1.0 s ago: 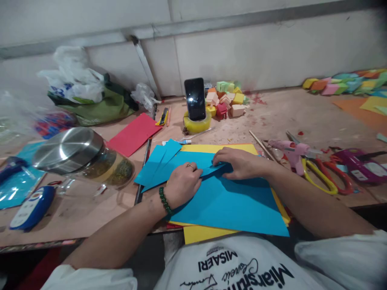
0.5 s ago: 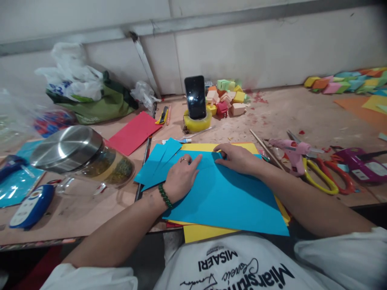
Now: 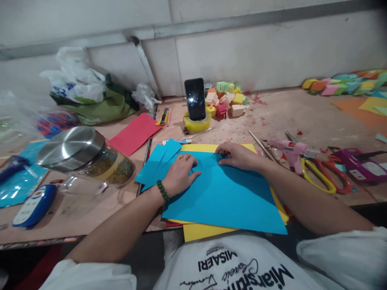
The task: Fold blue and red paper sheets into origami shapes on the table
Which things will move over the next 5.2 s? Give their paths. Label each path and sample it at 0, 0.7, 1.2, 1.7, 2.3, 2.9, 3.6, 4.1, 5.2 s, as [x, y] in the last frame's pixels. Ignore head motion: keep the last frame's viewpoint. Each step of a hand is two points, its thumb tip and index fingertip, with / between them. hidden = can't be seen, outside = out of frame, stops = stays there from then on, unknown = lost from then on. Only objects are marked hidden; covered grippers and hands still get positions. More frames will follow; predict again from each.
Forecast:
small blue origami paper: [208, 162] [202, 177] [201, 177] [199, 180] [206, 177] [207, 175] [207, 179] [209, 176] [211, 175]
left hand: [200, 172]/[198, 167] [209, 166]/[210, 182] [212, 169]/[204, 177] unknown
right hand: [219, 162]/[216, 155] [210, 165]/[207, 156] [212, 165]/[207, 157] [210, 165]/[209, 158] [209, 164]/[217, 168] [213, 163]/[220, 166] [210, 169]/[218, 170] [216, 168]/[220, 168] [211, 164]/[224, 163]

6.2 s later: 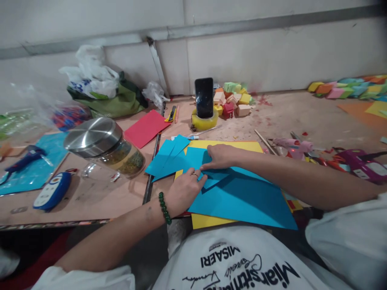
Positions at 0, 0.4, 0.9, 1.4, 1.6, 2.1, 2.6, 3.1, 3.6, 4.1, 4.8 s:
small blue origami paper: [213, 173] [215, 170] [213, 168] [217, 171] [214, 168] [216, 165] [216, 157] [207, 154] [207, 151] [210, 155] [209, 157]
left hand: [200, 182]/[205, 177] [198, 184]/[206, 177] [194, 186]/[200, 183] [204, 176]/[202, 176] [200, 168]/[201, 173] [214, 159]/[205, 162] [215, 155]/[208, 151] [203, 158]/[195, 134] [210, 173]/[215, 157] [205, 164]/[208, 164] [206, 166]/[199, 150]
right hand: [201, 168]/[211, 160] [213, 161]/[216, 153] [222, 156]/[222, 153] [219, 147]/[226, 155] [218, 155]/[220, 155] [226, 152]/[218, 141] [221, 149]/[221, 134] [222, 165]/[216, 165] [224, 161]/[218, 162] [222, 161]/[217, 161] [213, 163]/[217, 145]

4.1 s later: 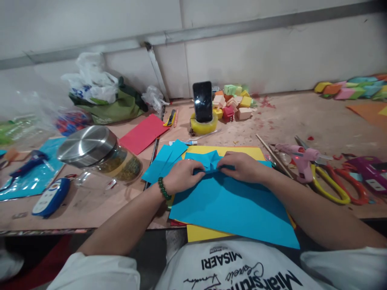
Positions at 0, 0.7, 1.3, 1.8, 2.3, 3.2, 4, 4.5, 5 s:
small blue origami paper: [207, 162] [207, 163] [209, 164] [209, 166] [203, 170] [213, 163] [214, 160] [218, 149] [210, 156]
left hand: [202, 171]/[206, 172] [204, 173]/[197, 156] [202, 179]/[198, 163] [197, 167]/[202, 170] [185, 155]/[198, 152] [209, 168]/[206, 157] [205, 167]/[201, 157] [197, 151]/[191, 135] [201, 156]/[199, 159]
right hand: [219, 169]/[215, 168] [211, 169]/[216, 150] [219, 171]/[217, 154] [225, 161]/[210, 160] [220, 169]/[213, 172] [219, 167]/[223, 159] [227, 168]/[223, 150] [221, 150]/[225, 151] [220, 152]/[227, 150]

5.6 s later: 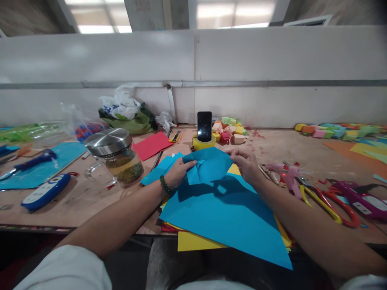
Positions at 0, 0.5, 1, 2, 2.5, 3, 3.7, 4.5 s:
small blue origami paper: [208, 165] [210, 189] [210, 174] [207, 174] [209, 160] [211, 182] [210, 195] [205, 190]
left hand: [202, 161]/[201, 162] [210, 181]/[215, 170] [201, 173]/[199, 173] [192, 153]/[188, 158] [206, 163]/[206, 164] [203, 177]/[204, 176] [209, 189]/[197, 186] [208, 185]/[196, 188]
right hand: [227, 158]/[231, 162] [216, 183]/[205, 165] [213, 175]/[209, 164] [217, 176]/[210, 165] [215, 164]/[215, 160] [216, 164]/[215, 162] [213, 180]/[214, 177] [215, 182]/[209, 172]

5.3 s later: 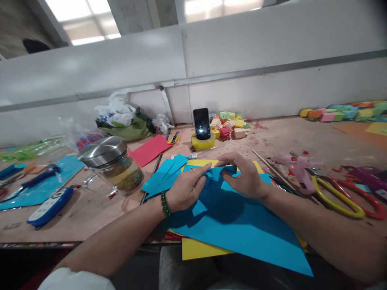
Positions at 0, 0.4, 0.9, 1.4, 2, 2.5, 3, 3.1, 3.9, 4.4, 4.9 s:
small blue origami paper: [213, 180] [211, 193] [210, 194] [217, 184] [212, 195] [214, 189] [214, 196] [216, 198] [214, 203] [215, 209] [216, 211]
left hand: [205, 177]/[213, 165] [208, 181]/[215, 180] [210, 181]/[212, 179] [216, 189]/[216, 163] [208, 180]/[213, 177] unknown
right hand: [222, 169]/[218, 162] [218, 177]/[209, 158] [214, 175]/[207, 156] [225, 174]/[214, 175] [213, 173]/[212, 160] [213, 175]/[208, 158] [214, 180]/[210, 163] [212, 184]/[209, 165] [214, 183]/[207, 165] [212, 185]/[202, 168] [212, 187]/[204, 172]

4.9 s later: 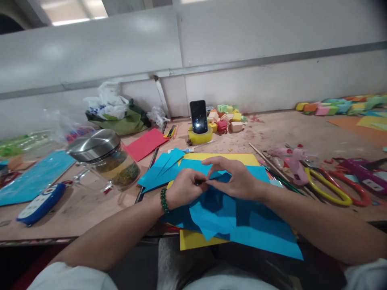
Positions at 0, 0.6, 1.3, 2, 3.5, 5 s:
small blue origami paper: [213, 203] [210, 190] [210, 188] [211, 189] [210, 171] [210, 173]
left hand: [207, 187]/[202, 192] [201, 175]/[196, 181] [200, 176]/[204, 165] [200, 178]/[203, 177] [197, 161]/[196, 163] [200, 165]/[200, 165]
right hand: [210, 180]/[201, 165] [211, 179]/[206, 159] [211, 168]/[215, 172] [211, 168]/[208, 162] [211, 165]/[211, 160] [214, 161]/[213, 158]

